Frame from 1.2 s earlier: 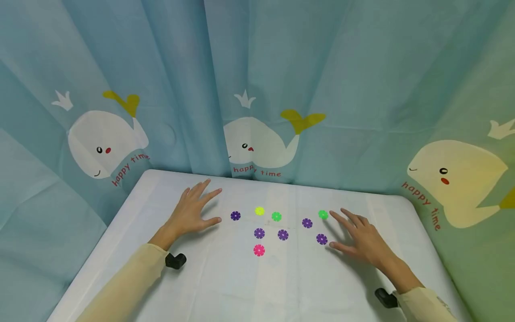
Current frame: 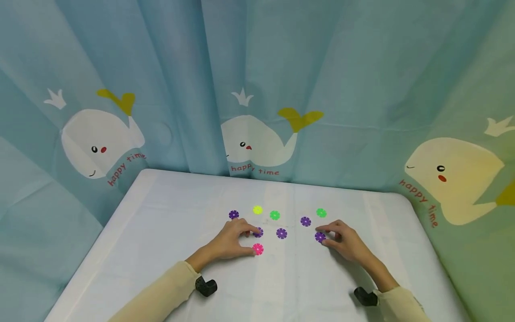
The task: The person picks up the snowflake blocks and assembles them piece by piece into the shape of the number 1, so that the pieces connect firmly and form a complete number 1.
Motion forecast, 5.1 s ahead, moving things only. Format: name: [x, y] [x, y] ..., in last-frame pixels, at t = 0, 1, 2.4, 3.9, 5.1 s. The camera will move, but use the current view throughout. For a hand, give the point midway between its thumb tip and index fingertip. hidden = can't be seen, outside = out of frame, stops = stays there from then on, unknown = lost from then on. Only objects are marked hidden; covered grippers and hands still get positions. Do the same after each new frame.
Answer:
pink snowflake block: [258, 249] [257, 246] [257, 233] [263, 228] [268, 231]
purple snowflake block: [320, 237] [320, 236] [322, 230] [297, 229] [280, 234]
left hand: [268, 245] [270, 247] [270, 235] [275, 227] [282, 233]
right hand: [330, 237] [330, 237] [332, 232] [307, 230] [289, 234]

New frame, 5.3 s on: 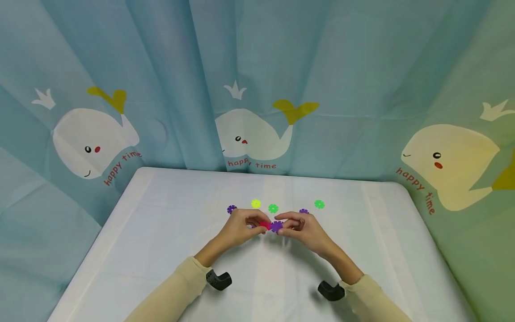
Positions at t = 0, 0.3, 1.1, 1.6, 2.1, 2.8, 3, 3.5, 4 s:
pink snowflake block: [266, 225] [265, 227] [263, 234] [263, 231] [264, 230] [260, 231] [260, 231] [253, 231] [248, 227]
purple snowflake block: [277, 227] [276, 230] [272, 237] [272, 233] [274, 232] [270, 232] [270, 231] [262, 230] [256, 227]
left hand: [279, 228] [279, 229] [276, 237] [276, 233] [279, 231] [279, 233] [278, 234] [272, 232] [266, 230]
right hand: [287, 227] [286, 230] [282, 238] [284, 233] [285, 231] [283, 232] [285, 231] [305, 222] [289, 225]

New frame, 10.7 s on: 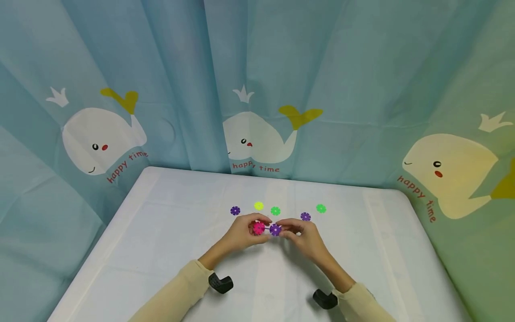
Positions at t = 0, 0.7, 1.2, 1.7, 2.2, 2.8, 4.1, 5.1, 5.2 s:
pink snowflake block: [258, 228] [255, 230] [251, 228] [250, 227] [250, 228] [250, 227] [249, 225] [251, 216] [251, 216]
purple snowflake block: [266, 229] [263, 230] [259, 228] [258, 228] [259, 229] [258, 228] [257, 226] [260, 217] [260, 217]
purple snowflake block: [275, 230] [271, 231] [267, 229] [266, 229] [267, 228] [266, 228] [265, 226] [269, 218] [269, 217]
green snowflake block: [321, 208] [321, 208] [321, 208] [321, 208] [322, 209] [322, 209] [320, 213] [294, 217] [292, 217]
left hand: [281, 231] [280, 232] [276, 231] [276, 230] [276, 230] [276, 230] [276, 227] [279, 218] [279, 218]
right hand: [288, 230] [284, 230] [303, 219] [330, 206] [330, 209] [331, 210] [330, 213] [304, 217] [301, 217]

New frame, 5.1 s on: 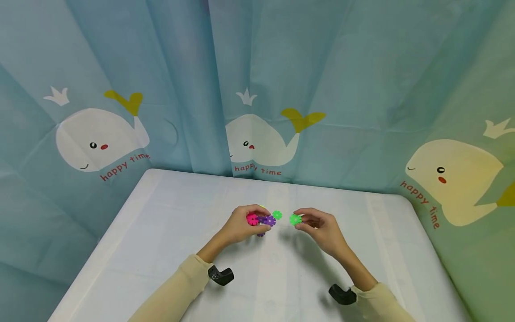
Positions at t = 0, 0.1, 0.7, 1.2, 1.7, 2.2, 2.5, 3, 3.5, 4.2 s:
purple snowflake block: [262, 220] [261, 220] [263, 219] [263, 220] [261, 220] [261, 221] [261, 223] [261, 223] [260, 225] [255, 229]
purple snowflake block: [270, 221] [270, 220] [272, 219] [271, 220] [269, 221] [270, 222] [269, 224] [270, 224] [269, 227] [264, 230]
green snowflake block: [295, 220] [294, 220] [283, 221] [281, 220] [279, 222] [279, 223] [278, 224] [279, 225] [277, 228] [272, 231]
right hand: [305, 220] [303, 221] [293, 221] [290, 222] [288, 223] [287, 224] [288, 225] [290, 225] [290, 228] [284, 230]

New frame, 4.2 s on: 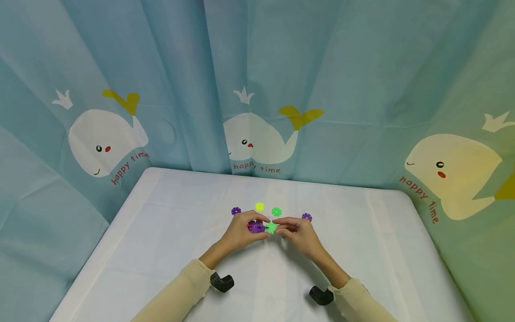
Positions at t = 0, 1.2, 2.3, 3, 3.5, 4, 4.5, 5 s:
pink snowflake block: [249, 226] [240, 224] [241, 220] [241, 219] [244, 219] [245, 217] [248, 217] [250, 215]
purple snowflake block: [263, 227] [253, 225] [253, 223] [254, 222] [257, 222] [257, 219] [260, 218] [263, 217]
green snowflake block: [271, 228] [261, 226] [261, 223] [263, 223] [266, 223] [266, 221] [268, 220] [272, 218]
purple snowflake block: [307, 217] [306, 217] [308, 217] [307, 220] [308, 213] [308, 212] [298, 213] [287, 215]
right hand: [284, 228] [317, 216] [317, 219] [317, 220] [319, 214] [318, 214] [309, 214] [297, 216]

